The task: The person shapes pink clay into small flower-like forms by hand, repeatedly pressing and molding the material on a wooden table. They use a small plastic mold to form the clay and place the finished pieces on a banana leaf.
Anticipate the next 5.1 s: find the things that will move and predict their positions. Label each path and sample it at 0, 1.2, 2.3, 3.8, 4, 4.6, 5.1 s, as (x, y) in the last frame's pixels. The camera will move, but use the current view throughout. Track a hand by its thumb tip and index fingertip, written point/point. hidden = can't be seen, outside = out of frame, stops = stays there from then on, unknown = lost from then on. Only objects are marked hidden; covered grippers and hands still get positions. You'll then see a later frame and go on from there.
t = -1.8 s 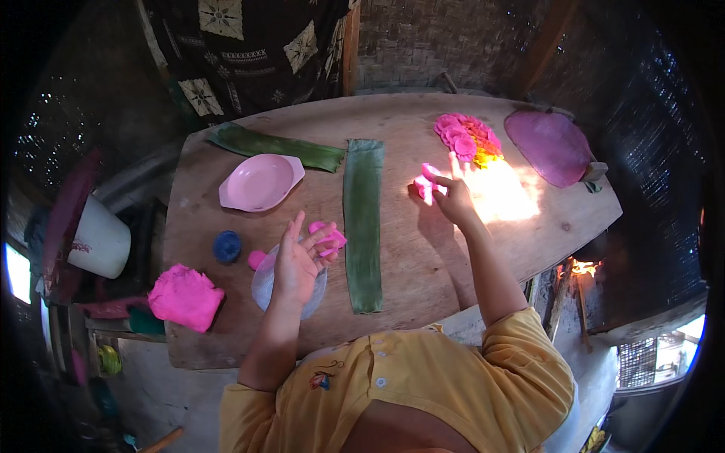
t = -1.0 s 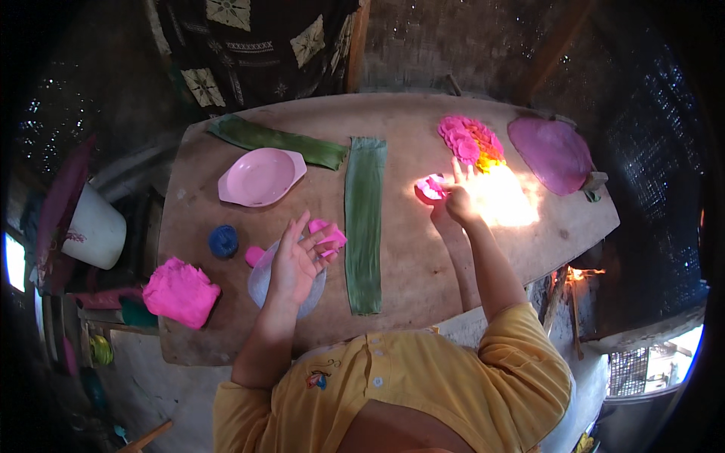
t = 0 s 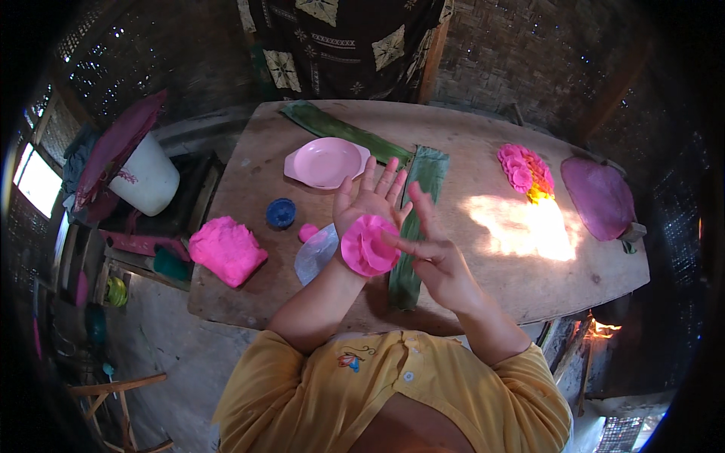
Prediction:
pink clay flower: (369, 245) (448, 208) (515, 170) (523, 186) stops
piece of pink clay: (380, 231) (380, 231) (380, 231) (394, 225) (421, 212) (417, 221) (362, 239)
small pink clay scrap: (308, 233) (308, 233) (308, 233) hidden (382, 245) (300, 241) (291, 244)
left hand: (345, 176)/(376, 157) (359, 250)/(367, 208) (296, 202)/(296, 189) (386, 244)/(392, 237) (383, 250)/(384, 245) (311, 237)/(306, 217) (344, 204)/(376, 177)
right hand: (414, 264)/(384, 240) (445, 208)/(464, 173) (515, 172)/(526, 146) (373, 225)/(397, 226) (421, 180)/(413, 194) (419, 210)/(416, 217) (366, 272)/(380, 200)

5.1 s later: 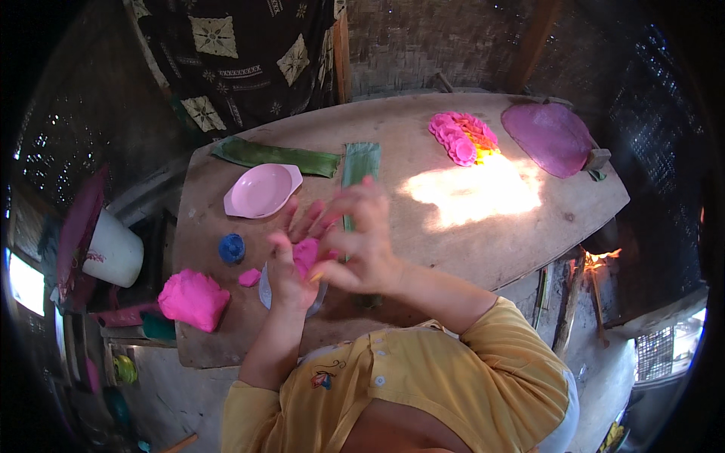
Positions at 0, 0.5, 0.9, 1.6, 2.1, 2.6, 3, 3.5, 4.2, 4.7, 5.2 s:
piece of pink clay: (305, 256) hidden hidden (330, 243) (335, 248) (339, 252) (341, 255) (375, 238) (353, 221) (374, 245) (374, 233)
round translucent plastic sheet: (289, 285) (289, 285) (289, 285) (289, 285) (289, 285) (289, 285) (289, 285) (299, 272) (326, 218) (356, 250) (354, 232)
left hand: (266, 231)/(297, 194) (241, 240)/(261, 170) (263, 230)/(278, 167) (291, 215)/(307, 160) (302, 217)/(340, 177) (313, 207)/(369, 179) (280, 205)/(302, 194) (303, 243)/(289, 236) (270, 223)/(269, 222) (382, 327)/(379, 299) (381, 330)/(380, 308)
right hand: (302, 288)/(293, 218) (264, 293)/(251, 176) (271, 272)/(275, 139) (309, 244)/(314, 143) (326, 348)/(279, 288) (324, 362)/(289, 300) (333, 256)/(327, 233) (366, 243)/(363, 229) (340, 227)/(341, 211) (367, 259)/(377, 230) (367, 245)/(382, 214)

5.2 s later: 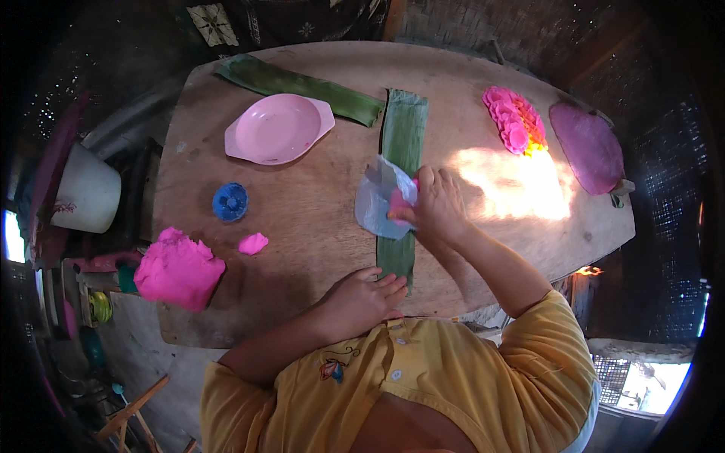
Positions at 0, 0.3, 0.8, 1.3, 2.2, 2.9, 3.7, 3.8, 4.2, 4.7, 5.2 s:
piece of pink clay: (403, 200) (402, 162) (409, 149) (408, 189) (423, 126) (433, 288) (463, 249) (466, 249) (446, 242) (388, 321) (388, 321)
pink clay flower: hidden hidden hidden hidden hidden hidden hidden hidden hidden (407, 193) (391, 243)
round translucent plastic sheet: (385, 198) (385, 164) (393, 146) (393, 207) (410, 133) (327, 300) stops
left hand: (399, 317)/(400, 292) (396, 313)/(401, 291) (400, 312)/(401, 288) (399, 314)/(400, 293) (390, 258)/(371, 213) (401, 228)/(381, 141) (369, 185)/(359, 159) (375, 188)/(362, 162) (370, 193)/(360, 164) (341, 190)/(330, 171) (347, 170)/(382, 212)
right hand: (396, 215)/(421, 184) (392, 171)/(419, 143) (391, 142)/(418, 126) (396, 194)/(416, 158) (412, 102)/(433, 96) (403, 214)/(395, 179) (385, 276)/(391, 162) (385, 267)/(398, 159) (402, 235)/(393, 162) (508, 211)/(422, 133) (393, 226)/(388, 156)

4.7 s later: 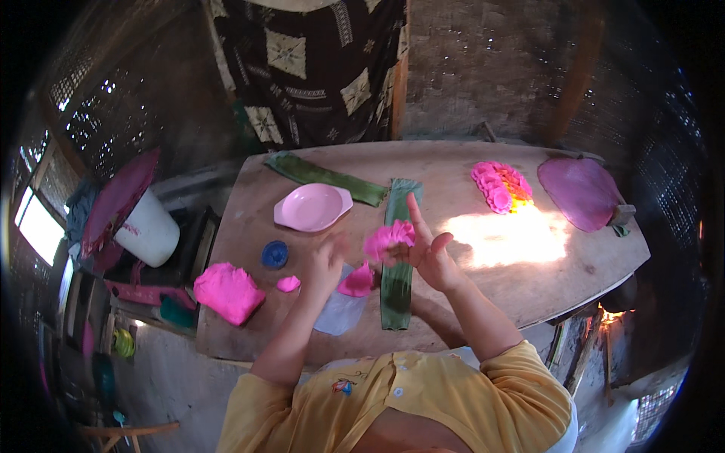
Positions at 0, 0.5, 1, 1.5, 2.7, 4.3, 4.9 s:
pink clay flower: (391, 238) (386, 282) (380, 262) (378, 240) (384, 256) (375, 279) (447, 222)
left hand: (354, 246)/(348, 237) (357, 232)/(385, 266) (344, 229)/(377, 245) (331, 228)/(362, 231) (359, 253)/(372, 251) (346, 249)/(376, 266) (325, 245)/(333, 229)
right hand: (457, 235)/(404, 201) (383, 260)/(385, 221) (419, 220)/(407, 209) (403, 236)/(394, 234) (393, 279)/(386, 242) (394, 269)/(383, 239) (460, 218)/(469, 199)

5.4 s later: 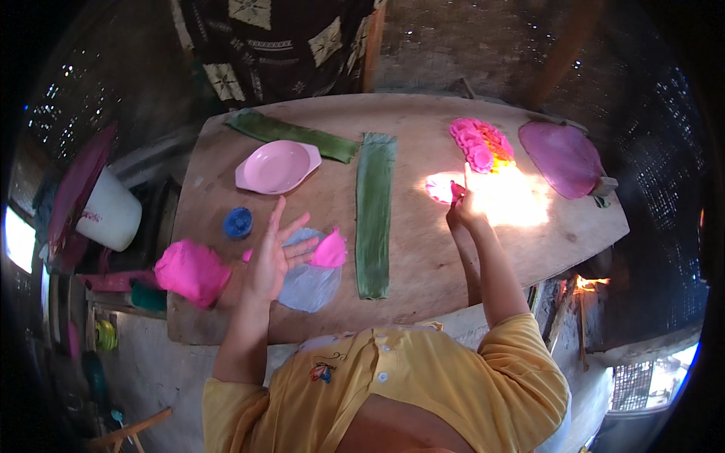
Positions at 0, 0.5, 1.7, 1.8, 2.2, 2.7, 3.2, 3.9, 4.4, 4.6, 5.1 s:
piece of pink clay: (328, 251) (328, 251) (351, 219) (355, 213) (371, 189) (314, 214) (354, 263) (348, 281) (242, 303) (249, 297) (258, 288)
small pink clay scrap: (247, 256) hidden hidden hidden (332, 212) (313, 212) (295, 212) stops
left hand: (269, 217)/(282, 201) (274, 230)/(272, 212) (344, 227)/(333, 201) (353, 227)/(344, 200) (336, 218)/(335, 208) (301, 193)/(301, 160) (293, 223)/(315, 129) (322, 210)/(343, 157) (251, 239)/(274, 175) (238, 284)/(246, 213) (260, 243)/(298, 220)
right hand: (459, 191)/(470, 167) (461, 182)/(476, 153) (342, 217)/(347, 205) (337, 225)/(352, 214) (380, 172)/(365, 183) (328, 267)/(351, 169) (347, 280)/(354, 155) (358, 267)/(377, 135) (244, 301)/(249, 170) (243, 356)/(193, 266) (238, 414)/(171, 351)

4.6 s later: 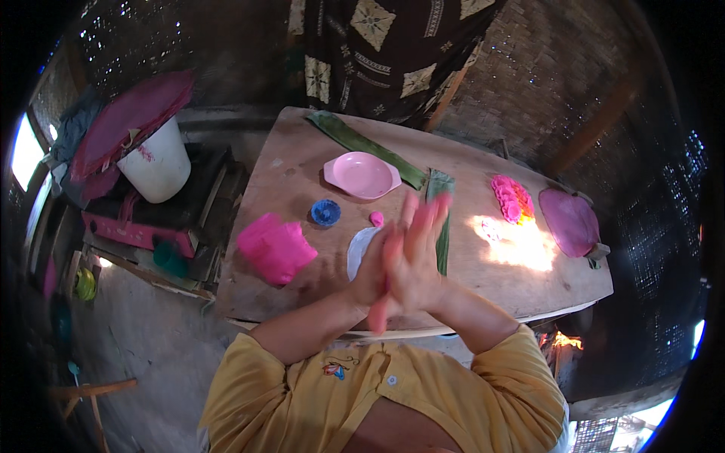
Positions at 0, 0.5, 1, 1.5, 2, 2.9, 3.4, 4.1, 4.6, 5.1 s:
piece of pink clay: (396, 270) (358, 272) (335, 272) (333, 277) (325, 273) (323, 271) (381, 269) (427, 243) (447, 225) (430, 268)
round translucent plastic sheet: (362, 253) (362, 253) (362, 253) (362, 253) (362, 253) (362, 253) (362, 253) (385, 256) (430, 215) (419, 256)
left hand: (377, 261)/(398, 206) (371, 235)/(395, 224) (319, 228)/(348, 219) (318, 233)/(343, 223) (309, 231)/(334, 219) (312, 223)/(335, 210) (340, 215)/(335, 211) (388, 234)/(377, 226) (398, 248)/(394, 235) (419, 331)/(423, 306)
right hand: (373, 324)/(388, 233) (371, 379)/(347, 308) (394, 185)/(396, 180) (351, 192)/(361, 170) (351, 185)/(351, 177) (372, 216)/(373, 218) (386, 274)/(382, 255) (421, 255)/(424, 239) (444, 226)/(439, 216) (427, 268)/(431, 261)

